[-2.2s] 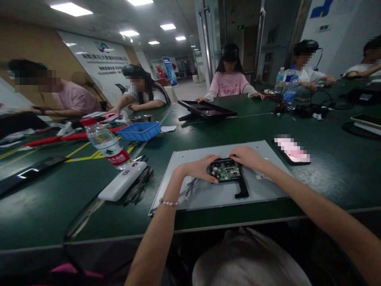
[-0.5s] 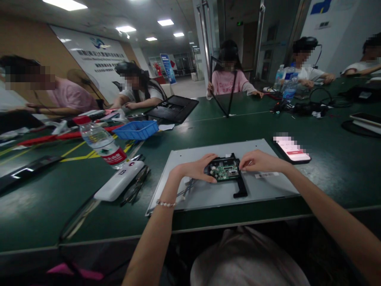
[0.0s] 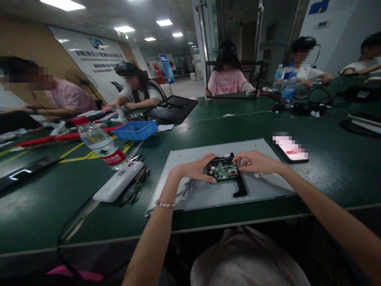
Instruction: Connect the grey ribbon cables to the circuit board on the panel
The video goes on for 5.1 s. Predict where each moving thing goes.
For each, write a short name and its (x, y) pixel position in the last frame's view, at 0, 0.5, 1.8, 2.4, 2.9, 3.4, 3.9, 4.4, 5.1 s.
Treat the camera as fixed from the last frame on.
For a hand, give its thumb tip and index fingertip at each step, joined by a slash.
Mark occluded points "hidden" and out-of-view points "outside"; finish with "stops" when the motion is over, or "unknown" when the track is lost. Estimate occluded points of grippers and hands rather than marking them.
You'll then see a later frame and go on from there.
long white tape strip: hidden hidden hidden hidden (186, 173) (187, 168) (189, 179) (191, 181) (189, 183)
left hand: (215, 183)/(217, 156) (215, 184)/(217, 156) (215, 183)/(217, 156) (214, 181)/(216, 154) (189, 170)/(190, 159) (186, 160)/(187, 157) (189, 175)/(189, 165) (194, 187)/(195, 178) (192, 184)/(191, 176)
right hand: (242, 170)/(233, 164) (244, 165)/(233, 160) (243, 173)/(237, 166) (242, 167)/(240, 167) (241, 161)/(240, 163) (240, 158)/(237, 161) (203, 194)/(194, 185) (200, 206)/(196, 196) (203, 202)/(195, 198)

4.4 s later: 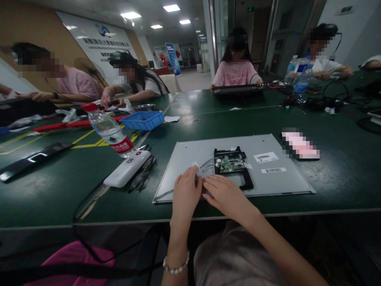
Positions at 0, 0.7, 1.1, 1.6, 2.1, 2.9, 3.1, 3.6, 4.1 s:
long white tape strip: (198, 171) (196, 172) (196, 167) (195, 162) (193, 162) (188, 159) stops
small white tape piece: (248, 165) (248, 165) (248, 165) (247, 164) (257, 158) hidden hidden hidden hidden
small white tape piece: (233, 149) (233, 149) (233, 149) (233, 149) (233, 149) (232, 147) (232, 147) (246, 143) (244, 145)
left hand: (199, 177)/(200, 169) (197, 174)/(196, 166) (201, 181)/(204, 174) (190, 168)/(195, 164) (196, 170)/(195, 163) (240, 180)/(234, 164) (240, 181)/(234, 164) (219, 171)/(210, 157) (198, 173)/(194, 164)
right hand: (205, 195)/(201, 186) (208, 192)/(200, 188) (241, 175)/(232, 169) (251, 170)/(245, 164) (263, 161)/(258, 160) (233, 150)/(231, 150) (234, 148)/(231, 150) (248, 143)/(245, 144) (248, 144)/(244, 146)

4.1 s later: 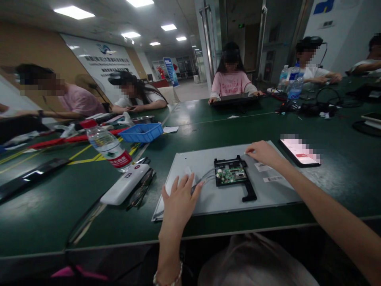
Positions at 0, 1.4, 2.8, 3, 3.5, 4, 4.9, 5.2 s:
small white tape piece: (246, 153) (236, 152) (231, 158) stops
left hand: (201, 186)/(196, 176) (246, 192)/(238, 175) stops
right hand: (249, 153)/(246, 154) (238, 152)/(232, 152) (262, 164)/(259, 162) (268, 165)/(262, 163) (268, 168)/(260, 165) (264, 169)/(260, 170) (261, 170)/(264, 174) (260, 170)/(261, 170)

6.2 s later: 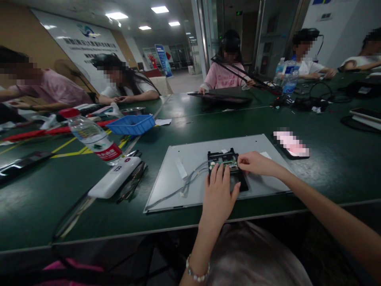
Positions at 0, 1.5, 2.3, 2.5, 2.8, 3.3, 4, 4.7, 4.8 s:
long white tape strip: (181, 168) (187, 172) (191, 176) (194, 179) stops
small white tape piece: (224, 151) (224, 151) (224, 151) (224, 151) (224, 151) (224, 151) (224, 151) (231, 142) (234, 141)
left hand: (237, 184)/(230, 167) (188, 182)/(194, 176) (186, 183)/(190, 171) (189, 186)/(196, 174) (191, 185)/(197, 176) (194, 183)/(192, 172) (205, 147)/(203, 138) (210, 154)/(212, 155) (210, 154)/(211, 155)
right hand: (241, 167)/(241, 171) (242, 161)/(242, 167) (199, 191)/(197, 193) (203, 189)/(201, 192) (200, 193)/(196, 193) (202, 204)/(195, 192) (227, 154)/(222, 153) (233, 143)/(229, 144) (237, 142)/(233, 143)

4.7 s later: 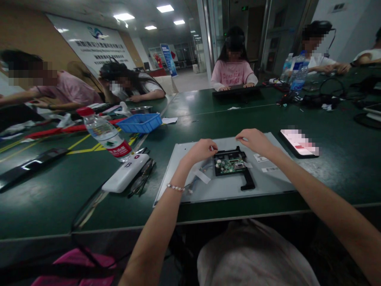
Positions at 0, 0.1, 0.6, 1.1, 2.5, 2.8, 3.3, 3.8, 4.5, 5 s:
long white tape strip: (202, 176) (202, 176) (202, 176) (202, 176) (202, 176) (202, 176) (202, 176) (201, 174) (194, 161) (195, 165)
small white tape piece: (248, 165) (248, 165) (248, 165) (248, 165) (248, 162) (249, 162) (259, 151) stops
small white tape piece: (237, 139) (240, 138) (243, 140) (238, 143) (231, 147) stops
left hand: (216, 151)/(217, 152) (215, 151)/(217, 152) (217, 151)/(215, 154) (216, 151)/(215, 154) (217, 150)/(217, 153) (218, 150)/(217, 153) (219, 150)/(219, 152) (193, 169)/(200, 162) (188, 156)/(192, 156) (216, 158)/(216, 137)
right hand: (239, 140)/(235, 141) (243, 139)/(239, 140) (246, 140)/(242, 142) (241, 142)/(237, 142) (252, 159)/(249, 159) (251, 164)/(247, 163) (262, 149)/(262, 152) (258, 147)/(257, 149) (233, 150)/(230, 149) (234, 146)/(231, 148)

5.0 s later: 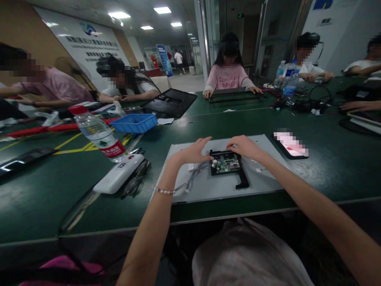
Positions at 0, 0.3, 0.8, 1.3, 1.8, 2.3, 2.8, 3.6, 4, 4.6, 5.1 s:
small white tape piece: (252, 154) (252, 154) (252, 154) (252, 154) hidden hidden hidden (252, 153) (246, 157) (244, 164) (244, 163)
small white tape piece: (227, 148) (239, 143) (239, 145) (238, 141) (216, 146) (216, 148) (218, 148) hidden hidden hidden hidden
left hand: (212, 159)/(212, 138) (214, 176)/(217, 145) unknown
right hand: (230, 147)/(227, 149) (240, 144)/(238, 144) (241, 147)/(238, 148) (239, 141)/(236, 143) (219, 147)/(217, 148) (218, 150)/(217, 151) (220, 152)/(217, 152) (256, 155)/(252, 152) (250, 157)/(246, 158) (244, 164)/(242, 163) (244, 161)/(242, 163)

